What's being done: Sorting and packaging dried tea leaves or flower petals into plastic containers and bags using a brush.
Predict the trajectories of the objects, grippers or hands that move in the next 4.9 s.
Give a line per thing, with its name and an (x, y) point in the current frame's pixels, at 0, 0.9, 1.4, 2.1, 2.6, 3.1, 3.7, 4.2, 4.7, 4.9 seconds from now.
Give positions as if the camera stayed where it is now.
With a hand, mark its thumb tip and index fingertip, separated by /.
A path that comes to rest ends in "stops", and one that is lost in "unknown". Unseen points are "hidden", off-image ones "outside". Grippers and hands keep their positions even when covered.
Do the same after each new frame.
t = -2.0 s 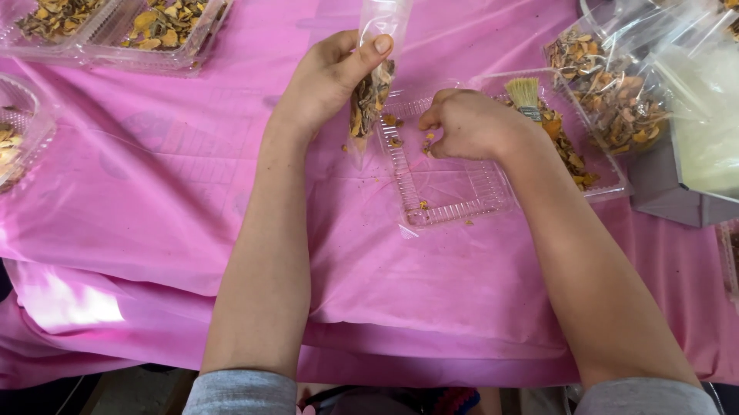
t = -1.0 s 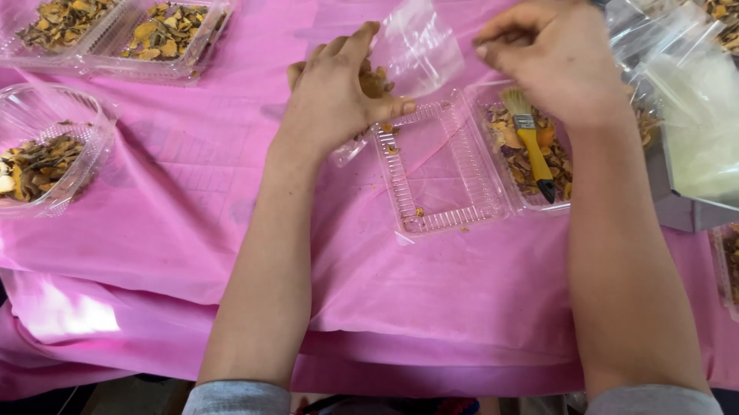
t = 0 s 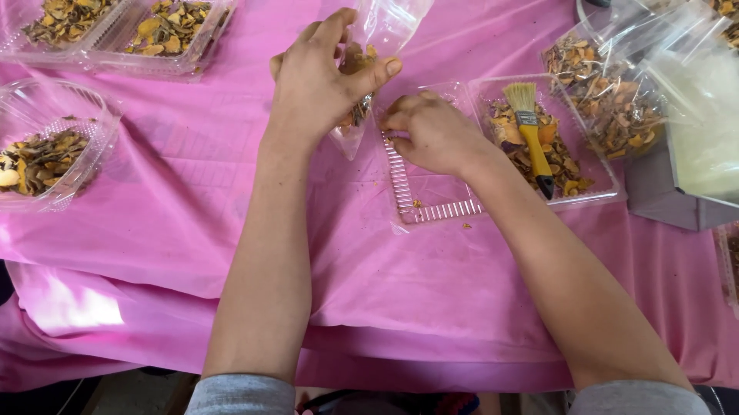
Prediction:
clear zip bag of dried slices: (367, 63) (368, 65) (393, 62) (388, 61) (408, 53) (441, 95) (409, 83) (417, 76) (440, 95) (452, 104)
left hand: (398, 64)/(356, 20) (400, 72)/(359, 26) (411, 102)/(375, 35) (413, 88)/(372, 32) (431, 93)/outside (435, 56)/(428, 34) (377, 17)/(384, 33) (379, 21)/(392, 22) (419, 44)/(422, 50) (425, 49)/(428, 55)
right hand: (394, 146)/(382, 132) (404, 134)/(391, 130) (472, 29)/(464, 24) (481, 67)/(468, 64) (472, 19)/outside (466, 34)/(486, 14) (471, 17)/(469, 10) (462, 19)/(459, 10) (455, 33)/(453, 28) (451, 25)/(456, 25)

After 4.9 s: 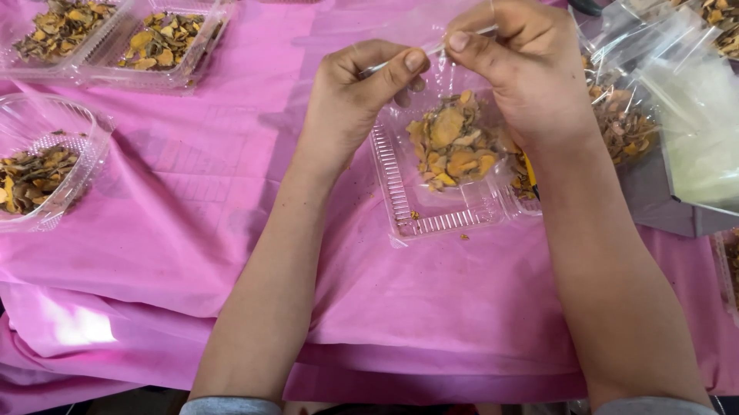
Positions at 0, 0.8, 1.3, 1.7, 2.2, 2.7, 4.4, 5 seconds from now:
clear zip bag of dried slices: (448, 113) (444, 120) (430, 124) (471, 96) (421, 98) (577, 20) (571, 56) (571, 52)
open clear clamshell container: (485, 164) (485, 164) (485, 164) (485, 164) (485, 164) (483, 158) (447, 153) (431, 146)
left hand: (420, 59)/(424, 65) (414, 51)/(434, 71) (411, 52)/(416, 75) (382, 32)/(393, 61) (377, 28)/(373, 62) (381, 108)/(361, 91) (338, 99)/(343, 86) (326, 93)/(332, 69)
right hand: (445, 35)/(451, 34) (435, 61)/(446, 50) (442, 43)/(442, 45) outside/(514, 16) (459, 47)/(460, 52) (641, 2)/outside (631, 16)/outside (625, 58)/(598, 63)

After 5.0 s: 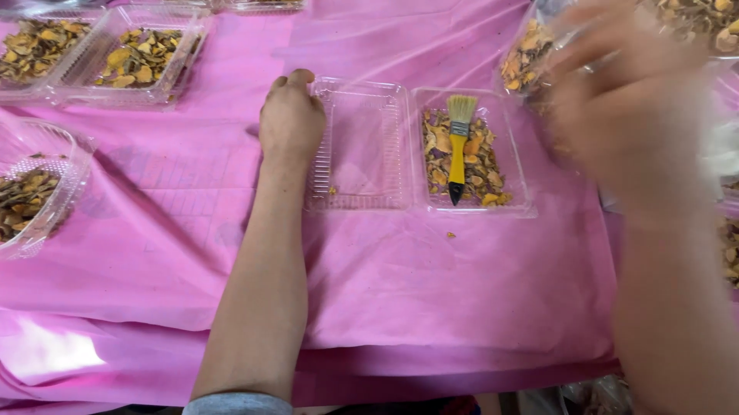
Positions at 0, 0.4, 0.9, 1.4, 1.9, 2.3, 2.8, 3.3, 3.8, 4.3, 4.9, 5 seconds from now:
open clear clamshell container: (411, 148) (408, 151) (429, 158) (428, 159) (418, 158) (419, 156) (425, 163) (422, 171) (416, 167) (422, 168) stops
yellow-handled paintbrush: (458, 149) (458, 149) (458, 149) (458, 149) (472, 157) (470, 103) (419, 144) (391, 160) (401, 159) (384, 172) (379, 170) (387, 146)
left hand: (305, 101)/(309, 77) (309, 111)/(313, 84) (320, 113)/(317, 92) (320, 116)/(319, 100) (307, 109)/(309, 88) (311, 95)/(315, 75) (315, 110)/(316, 95) (315, 111)/(318, 98) (313, 105)/(321, 96) (317, 101)/(321, 101) (320, 96)/(320, 98) (321, 94)/(320, 97)
right hand: (581, 58)/(556, 64) (632, 71)/(634, 53) outside outside/(738, 59) (470, 182)/(465, 159) (472, 159)/(476, 122) (432, 166)/(423, 137) (401, 176)/(391, 153) (419, 167)/(412, 143) (405, 172)/(394, 149) (398, 170)/(388, 147) (404, 157)/(396, 131)

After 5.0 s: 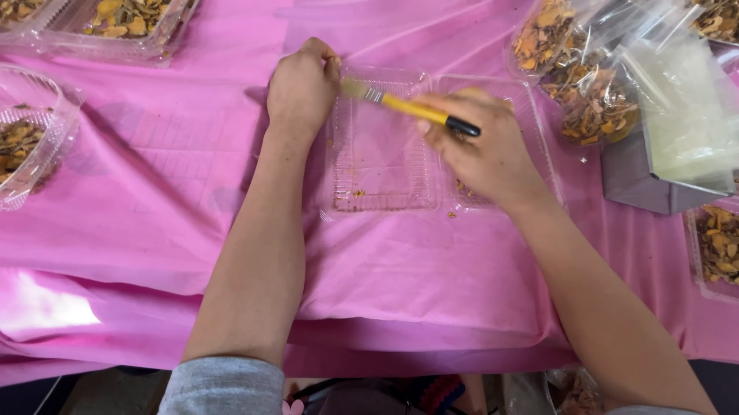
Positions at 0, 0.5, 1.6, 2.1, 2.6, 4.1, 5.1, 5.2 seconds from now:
open clear clamshell container: (436, 143) (438, 142) (435, 140) (424, 150) stops
yellow-handled paintbrush: (410, 108) (407, 154) (422, 184) (583, 74) (563, 92) (548, 108) (508, 132) (539, 113)
dried orange slice: hidden hidden hidden hidden hidden (450, 92) (432, 58) (401, 63)
left hand: (329, 62)/(328, 66) (328, 61)/(326, 65) (324, 62)/(323, 66) (316, 57)/(318, 28) (451, 142)/(424, 148) (450, 67)/(460, 73) (424, 48)/(427, 68) (389, 57)/(391, 78)
right hand: (416, 131)/(408, 104) (419, 163)/(410, 143) (441, 179)/(428, 172) (598, 69)/(599, 67) (582, 75)/(586, 82) (579, 108)/(547, 107) (544, 118)/(513, 113) (572, 101)/(540, 99)

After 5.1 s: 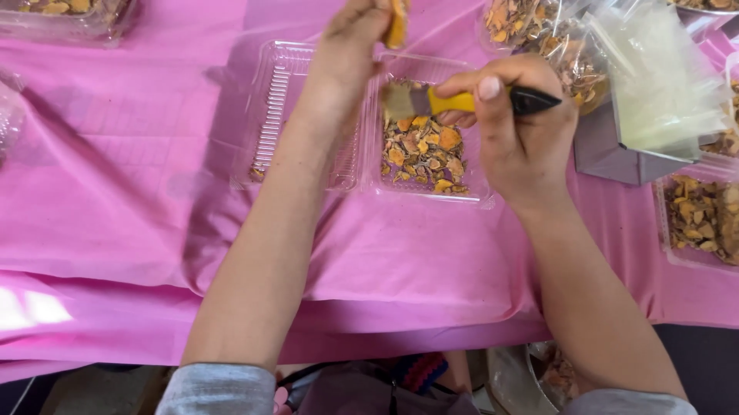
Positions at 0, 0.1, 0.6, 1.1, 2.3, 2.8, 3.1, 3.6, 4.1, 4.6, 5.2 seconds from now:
yellow-handled paintbrush: (471, 100) (502, 80) (514, 77) (542, 74) (515, 78) (530, 89) (548, 72) (509, 110) (537, 84) (535, 86) (569, 69)
dried orange slice: (396, 25) (365, 32) hidden hidden hidden hidden hidden hidden hidden hidden hidden
dried orange slice: hidden hidden hidden hidden hidden (415, 77) (425, 79) (408, 62) hidden hidden hidden
left hand: (388, 16)/(391, 36) (352, 26)/(354, 49) (376, 110)/(371, 126) (402, 31)/(406, 53) (393, 75)/(399, 102) (400, 72)/(414, 76) (407, 76)/(421, 86) (388, 65)/outside (349, 65)/(373, 51) (409, 68)/(425, 70) (412, 51)/(424, 58)
right hand: (499, 80)/(473, 79) (527, 61)/(499, 63) (540, 54)/(523, 58) (590, 61)/(573, 64) (538, 70)/(505, 72) (549, 52)/(528, 67) (588, 46)/(561, 49) (539, 68)/(515, 82) (570, 52)/(541, 63) (564, 67)/(540, 71) (619, 61)/(583, 71)

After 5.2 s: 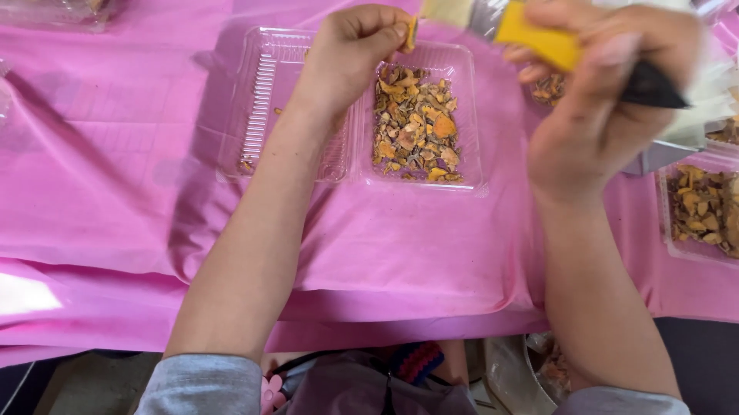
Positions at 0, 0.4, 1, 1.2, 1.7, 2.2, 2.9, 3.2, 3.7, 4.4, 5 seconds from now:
yellow-handled paintbrush: (552, 46) (535, 101) (506, 117) (506, 101) (529, 60) (534, 46) (509, 77) (516, 76) (504, 62) (506, 61) (518, 65)
dried orange slice: (410, 33) (418, 42) (403, 9) (409, 28) hidden hidden hidden hidden hidden hidden hidden
dried orange slice: hidden hidden hidden hidden hidden hidden hidden hidden hidden (412, 60) (346, 69)
left hand: (401, 37)/(412, 43) (417, 38)/(426, 44) (401, 10)/(406, 36) (402, 33)/(405, 41) outside/(386, 21) (394, 96)/(382, 106) (396, 28)/(408, 28) (391, 38)/(411, 46) (381, 100)/(374, 87) (385, 63)/(379, 71) (339, 35)/(348, 37)
right hand: (601, 35)/(569, 48) (518, 30)/(519, 40) (460, 74)/(467, 99) (484, 54)/(490, 49) (559, 14)/(523, 30) (559, 11)/(534, 24) (527, 51)/(499, 55) (534, 52)/(506, 51) (511, 36)/(491, 43) (516, 55)/(489, 50) (530, 32)/(499, 44)

